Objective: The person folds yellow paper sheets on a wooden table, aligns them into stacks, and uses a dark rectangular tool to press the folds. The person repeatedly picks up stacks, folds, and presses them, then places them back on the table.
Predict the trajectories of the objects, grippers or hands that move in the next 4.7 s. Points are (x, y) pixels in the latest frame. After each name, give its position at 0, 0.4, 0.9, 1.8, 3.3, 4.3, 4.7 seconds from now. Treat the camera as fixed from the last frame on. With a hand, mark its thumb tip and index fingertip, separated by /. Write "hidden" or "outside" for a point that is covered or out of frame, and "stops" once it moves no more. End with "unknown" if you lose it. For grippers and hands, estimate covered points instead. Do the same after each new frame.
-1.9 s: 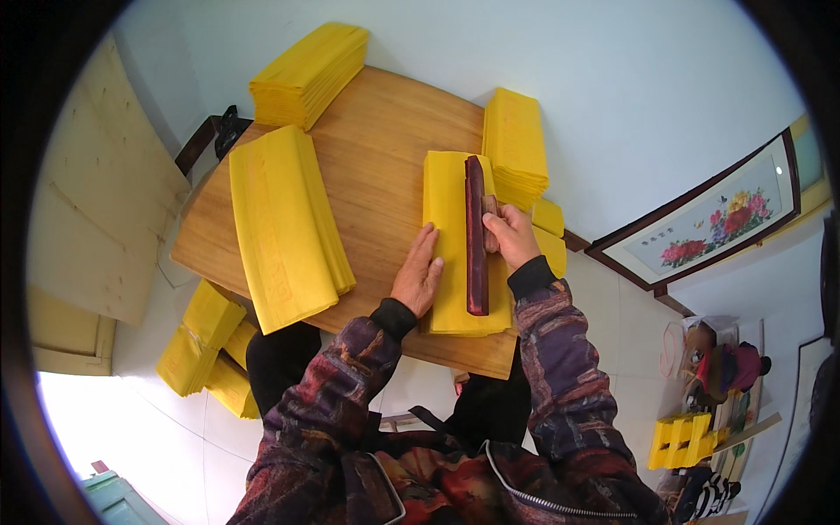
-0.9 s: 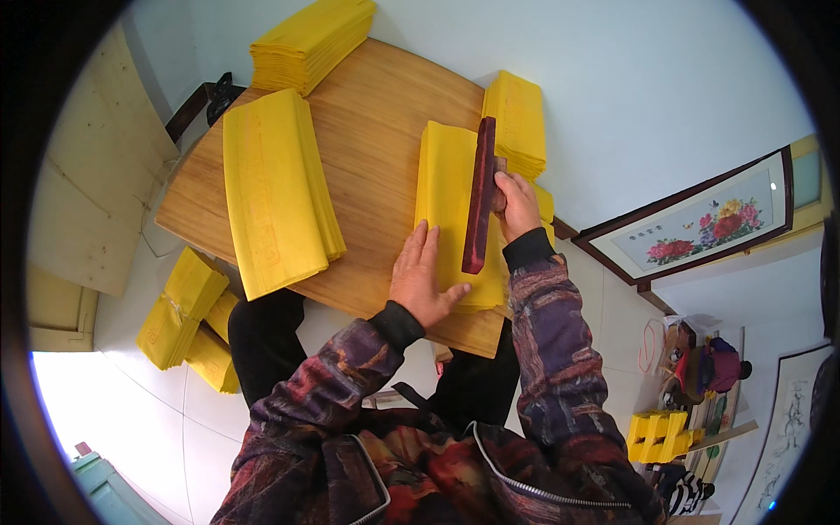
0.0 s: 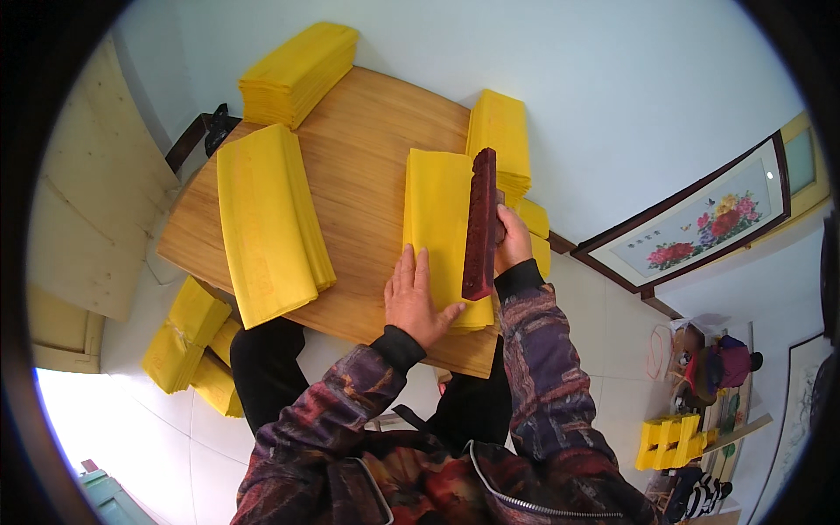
dark red wooden stamp block: (480, 223) (474, 223) (471, 225) (444, 223) (435, 231) (549, 361) (547, 362)
left hand: (457, 305)/(421, 251) (459, 304)/(421, 250) (456, 306)/(419, 251) (459, 308)/(416, 250) (454, 310)/(419, 254) (415, 249)/(396, 227) (394, 232)/(390, 231)
right hand: (504, 206)/(488, 201) (499, 205)/(489, 201) (493, 206)/(483, 205) (443, 205)/(462, 199) (434, 215)/(453, 209) (565, 358)/(553, 349) (563, 359)/(551, 350)

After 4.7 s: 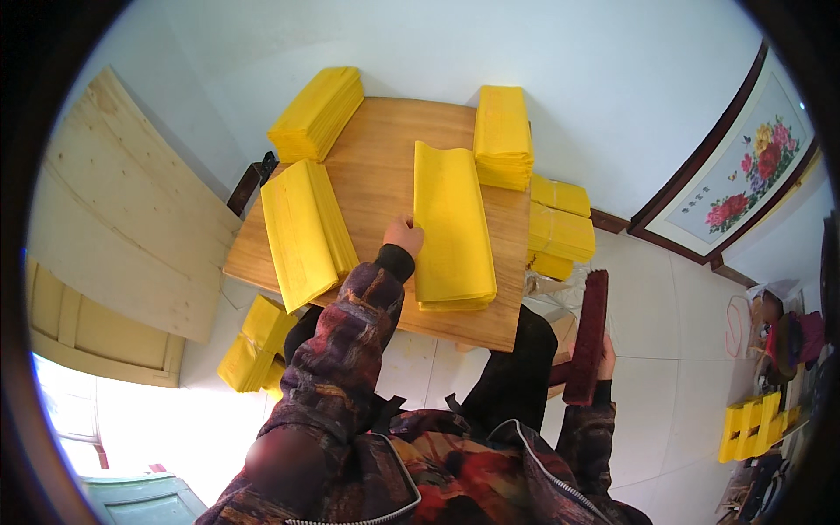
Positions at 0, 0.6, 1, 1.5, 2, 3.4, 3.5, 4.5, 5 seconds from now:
dark red wooden stamp block: (587, 337) (577, 323) (591, 318) (601, 332) (559, 396) (540, 383) (540, 383) (564, 387) (604, 281)
folded yellow paper sheet: (451, 223) (405, 234) (277, 229) (300, 230) stops
left hand: (418, 229)/(416, 229) (397, 266)/(396, 237) (273, 251)/(272, 230) (264, 242)/(267, 238) (226, 249)/(236, 246) (231, 362)/(243, 376) (232, 360)/(244, 375) (311, 371)/(313, 371) (411, 316)/(405, 296)
right hand: (603, 332)/(589, 324) (593, 312)/(572, 313) (605, 313)/(595, 305) (613, 326)/(605, 312) (567, 389)/(566, 394) (530, 379)/(538, 387) (530, 378)/(538, 386) (562, 397)/(556, 400) (621, 271)/(608, 262)

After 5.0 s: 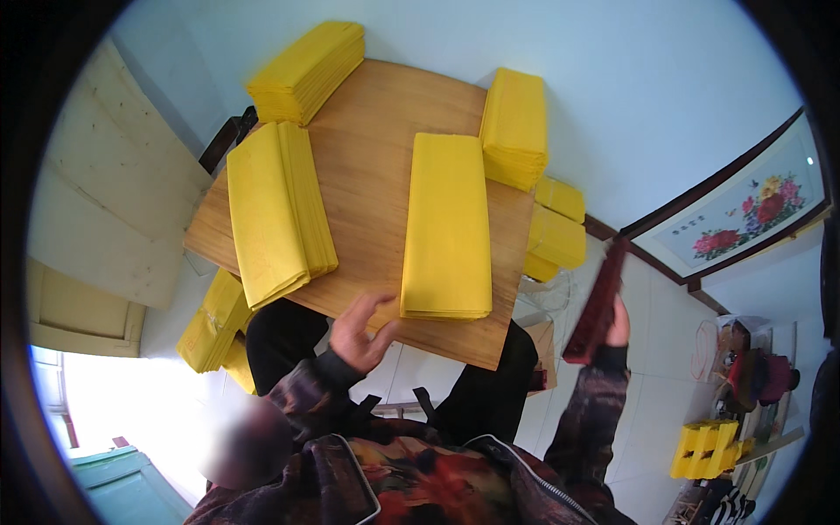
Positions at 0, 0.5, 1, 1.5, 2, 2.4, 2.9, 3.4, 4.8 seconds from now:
dark red wooden stamp block: (596, 302) (469, 218) (456, 219) (450, 223) (446, 224) (514, 194) (507, 245) (492, 236) (506, 244)
folded yellow paper sheet: (448, 223) (448, 223) (448, 223) (448, 223) (448, 223) (448, 223) (448, 222) (449, 217) (277, 214)
left hand: (391, 323)/(387, 299) (432, 275)/(410, 236) (431, 277)/(411, 237) (440, 316)/(435, 287) (469, 350)/(476, 323) (468, 351)/(482, 314) (407, 214)/(408, 206) (434, 212)/(432, 204) (248, 218)/(251, 204)
right hand: (616, 296)/(603, 283) (468, 198)/(485, 199) (454, 197)/(475, 197) (445, 204)/(467, 197) (439, 208)/(460, 199) (548, 189)/(533, 188) (532, 237)/(518, 225) (516, 223)/(503, 207) (530, 225)/(519, 217)

